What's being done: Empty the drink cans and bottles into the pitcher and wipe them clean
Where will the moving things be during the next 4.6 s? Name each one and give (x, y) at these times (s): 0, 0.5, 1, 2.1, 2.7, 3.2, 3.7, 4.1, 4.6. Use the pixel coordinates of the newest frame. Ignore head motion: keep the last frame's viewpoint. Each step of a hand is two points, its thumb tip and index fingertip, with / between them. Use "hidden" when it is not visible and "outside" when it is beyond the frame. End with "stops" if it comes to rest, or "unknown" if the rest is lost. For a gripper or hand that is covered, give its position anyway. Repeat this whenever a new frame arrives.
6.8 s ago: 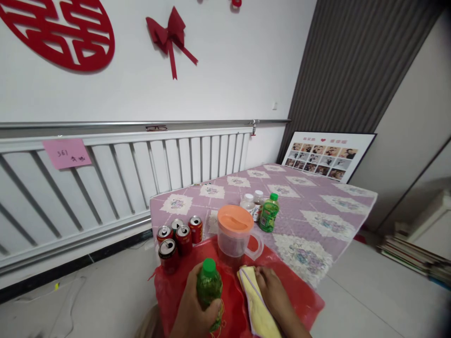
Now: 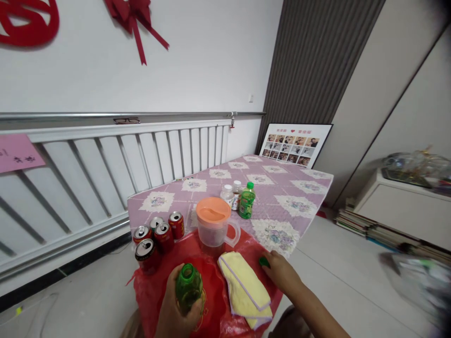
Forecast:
green plastic bottle: (189, 288) (191, 286) (195, 282) (195, 279) stops
green bottle cap: (264, 262) hidden hidden hidden hidden hidden hidden (218, 290) (218, 290)
clear pitcher with orange lid: (213, 223) (213, 223) (208, 221) (235, 241) (231, 248) (226, 254) (220, 255) stops
left hand: (197, 294)/(184, 268) (195, 296)/(184, 267) (196, 300)/(187, 264) (197, 297)/(186, 262) stops
right hand: (264, 265)/(259, 259) (241, 224)/(231, 230) (229, 213)/(230, 228) (259, 194)/(274, 218) unknown

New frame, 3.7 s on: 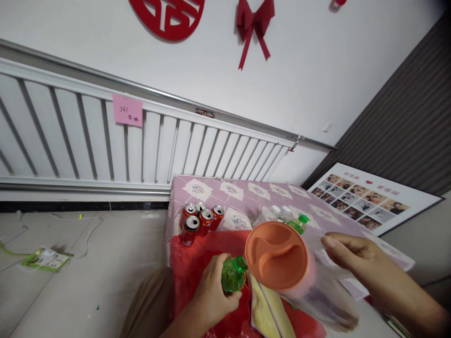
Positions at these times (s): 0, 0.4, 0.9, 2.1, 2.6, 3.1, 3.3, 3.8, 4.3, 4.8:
right hand: (315, 240)/(341, 258) (315, 237)/(338, 257) (312, 236)/(338, 256) (312, 235)/(341, 258) (312, 235)/(340, 259) (313, 233)/(341, 260) (315, 233)/(339, 259) (312, 233)/(332, 257) stops

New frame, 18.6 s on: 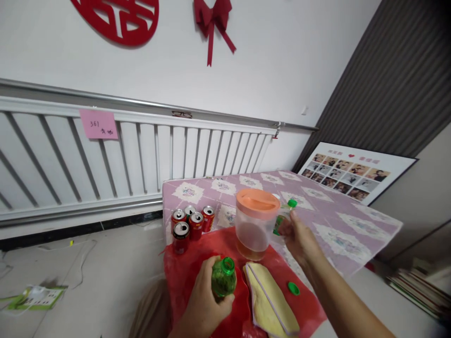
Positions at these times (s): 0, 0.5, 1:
clear pitcher with orange lid: (255, 223) (239, 219) (240, 223)
right hand: (293, 209)/(290, 228) (267, 216)/(263, 230) (272, 232)/(266, 233)

